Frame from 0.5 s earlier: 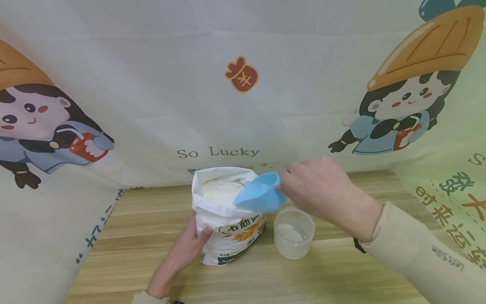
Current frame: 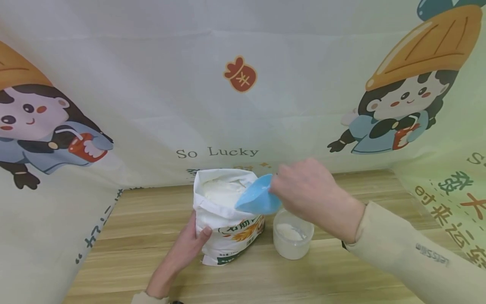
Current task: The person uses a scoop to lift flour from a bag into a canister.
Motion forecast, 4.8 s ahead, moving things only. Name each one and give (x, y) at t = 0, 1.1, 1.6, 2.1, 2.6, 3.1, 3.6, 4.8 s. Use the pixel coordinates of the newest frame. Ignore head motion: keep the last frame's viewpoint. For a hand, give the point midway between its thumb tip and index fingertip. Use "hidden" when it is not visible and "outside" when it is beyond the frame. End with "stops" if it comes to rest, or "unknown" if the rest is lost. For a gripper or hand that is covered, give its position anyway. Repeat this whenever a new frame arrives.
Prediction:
light blue plastic scoop: (260, 196) (247, 200) (245, 199) (241, 198) (237, 196) (235, 193) (235, 191) (239, 185)
right hand: (282, 188) (267, 189) (267, 189) (261, 190) (254, 192) (244, 192) (242, 189) (254, 187)

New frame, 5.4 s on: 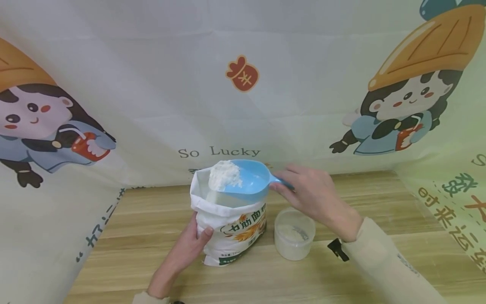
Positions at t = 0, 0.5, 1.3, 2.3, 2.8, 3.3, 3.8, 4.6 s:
light blue plastic scoop: (247, 177) (258, 176) (289, 176) (329, 197) (334, 216) (334, 224) (333, 224) (327, 223)
right hand: (263, 181) (273, 181) (305, 183) (345, 203) (347, 219) (345, 221) (345, 219) (339, 217)

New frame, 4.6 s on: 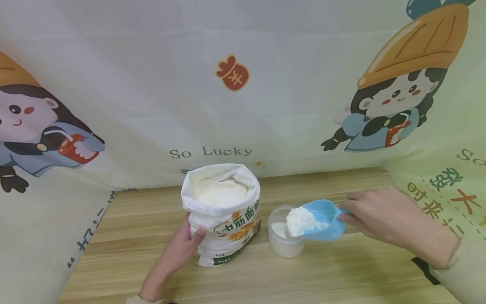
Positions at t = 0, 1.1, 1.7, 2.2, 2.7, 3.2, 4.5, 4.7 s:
light blue plastic scoop: (320, 220) (314, 219) (306, 218) (303, 219) (303, 214) (308, 210) (273, 178) (263, 175)
right hand: (332, 214) (319, 210) (312, 209) (309, 205) (316, 204) (320, 206) (292, 182) (283, 179)

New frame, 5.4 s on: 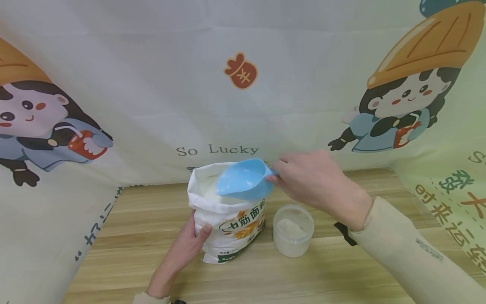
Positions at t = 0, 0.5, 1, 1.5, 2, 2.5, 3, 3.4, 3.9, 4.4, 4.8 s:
light blue plastic scoop: (246, 181) (248, 192) (247, 197) (242, 195) (237, 193) (232, 190) (231, 189) (230, 184) (236, 182) (240, 177) (244, 172)
right hand: (268, 180) (263, 190) (264, 187) (252, 191) (251, 191) (243, 190) (242, 187) (244, 186) (252, 185) (256, 181) (261, 178)

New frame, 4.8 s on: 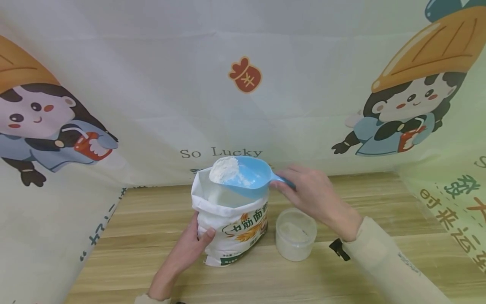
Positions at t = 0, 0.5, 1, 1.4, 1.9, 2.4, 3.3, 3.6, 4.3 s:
light blue plastic scoop: (248, 175) (251, 177) (259, 177) (270, 177) (283, 179) (301, 184) (325, 208) (328, 214) (328, 220)
right hand: (264, 180) (269, 183) (277, 184) (287, 185) (300, 186) (317, 192) (338, 208) (343, 213) (339, 214)

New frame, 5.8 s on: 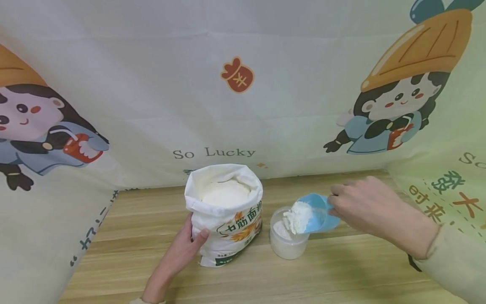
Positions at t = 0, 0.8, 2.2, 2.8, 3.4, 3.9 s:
light blue plastic scoop: (315, 215) (308, 214) (312, 215) (320, 208) (311, 184) (277, 178)
right hand: (323, 208) (323, 204) (324, 209) (333, 205) (326, 186) (300, 180)

